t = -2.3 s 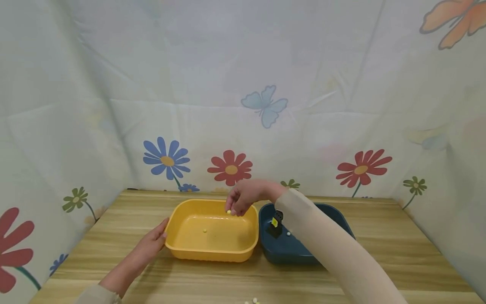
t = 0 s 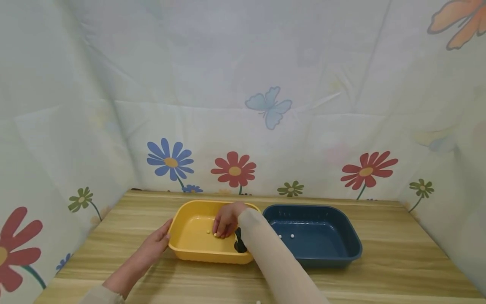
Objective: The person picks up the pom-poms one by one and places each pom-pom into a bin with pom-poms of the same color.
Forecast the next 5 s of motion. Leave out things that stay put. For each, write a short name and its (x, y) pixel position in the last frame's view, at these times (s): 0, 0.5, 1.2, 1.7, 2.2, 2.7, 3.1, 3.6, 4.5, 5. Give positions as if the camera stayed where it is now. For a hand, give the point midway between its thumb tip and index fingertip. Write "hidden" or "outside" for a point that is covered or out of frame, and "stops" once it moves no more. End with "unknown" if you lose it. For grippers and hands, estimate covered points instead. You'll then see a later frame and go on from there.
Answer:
right hand: (212, 233) (212, 232) (206, 213) (224, 226) (250, 248) (258, 289) (259, 303) outside outside (259, 303)

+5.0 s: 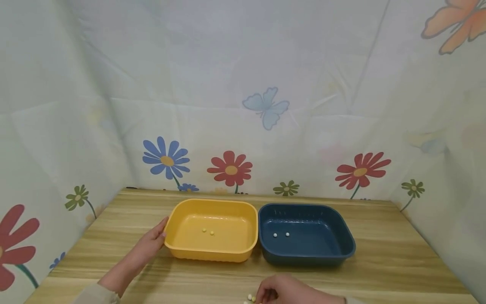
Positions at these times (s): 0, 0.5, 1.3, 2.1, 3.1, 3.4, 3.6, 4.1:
yellow pom-pom: (254, 300) (257, 281) (239, 229) (213, 204) (202, 224) (201, 225) stops
right hand: (254, 302) (255, 280) (235, 229) (210, 204) (199, 222) stops

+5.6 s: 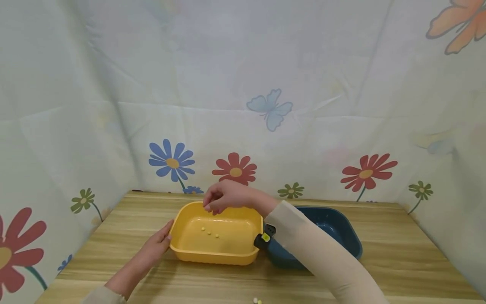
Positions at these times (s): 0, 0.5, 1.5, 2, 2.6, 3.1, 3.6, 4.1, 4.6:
white pom-pom: hidden hidden hidden hidden hidden outside (264, 293) (279, 261) (292, 228)
right hand: (202, 208) (226, 233) (255, 283) outside outside (253, 302) (260, 291) (273, 259) (288, 228)

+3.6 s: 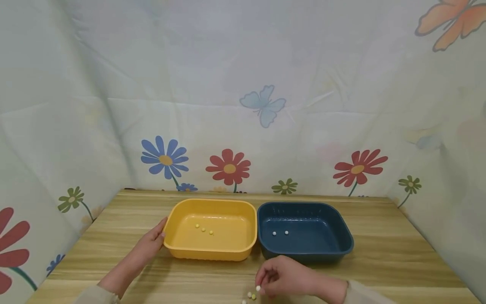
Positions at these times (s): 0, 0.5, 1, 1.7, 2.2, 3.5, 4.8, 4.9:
white pom-pom: (258, 288) (273, 256) (286, 224) (289, 220) (295, 226) (299, 233) hidden hidden
right hand: (254, 286) (267, 255) (281, 224) (285, 220) (290, 224) (293, 231) (282, 226) (278, 232)

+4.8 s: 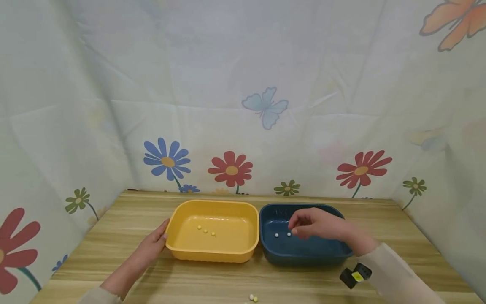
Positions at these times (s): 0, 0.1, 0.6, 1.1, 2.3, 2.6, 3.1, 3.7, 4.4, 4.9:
white pom-pom: (246, 303) (246, 303) (246, 303) (246, 303) (251, 299) (252, 298) (259, 276) (269, 251) (298, 223) (305, 224)
right hand: (284, 229) (280, 235) (261, 273) (248, 298) outside (249, 296) (254, 274) (263, 250) (292, 224) (299, 224)

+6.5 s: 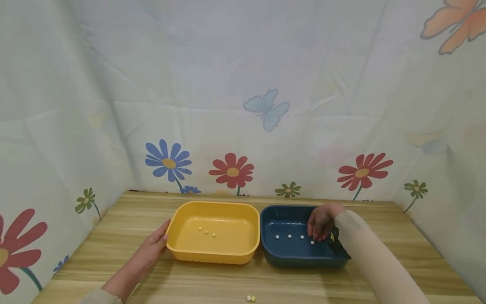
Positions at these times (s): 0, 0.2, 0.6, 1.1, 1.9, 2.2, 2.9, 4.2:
yellow pom-pom: (253, 299) (253, 299) (253, 299) (253, 299) (253, 299) (253, 299) (252, 301) (246, 260)
right hand: (305, 234) (304, 229) (299, 218) (283, 245) (255, 288) (251, 294) (249, 298) (243, 260)

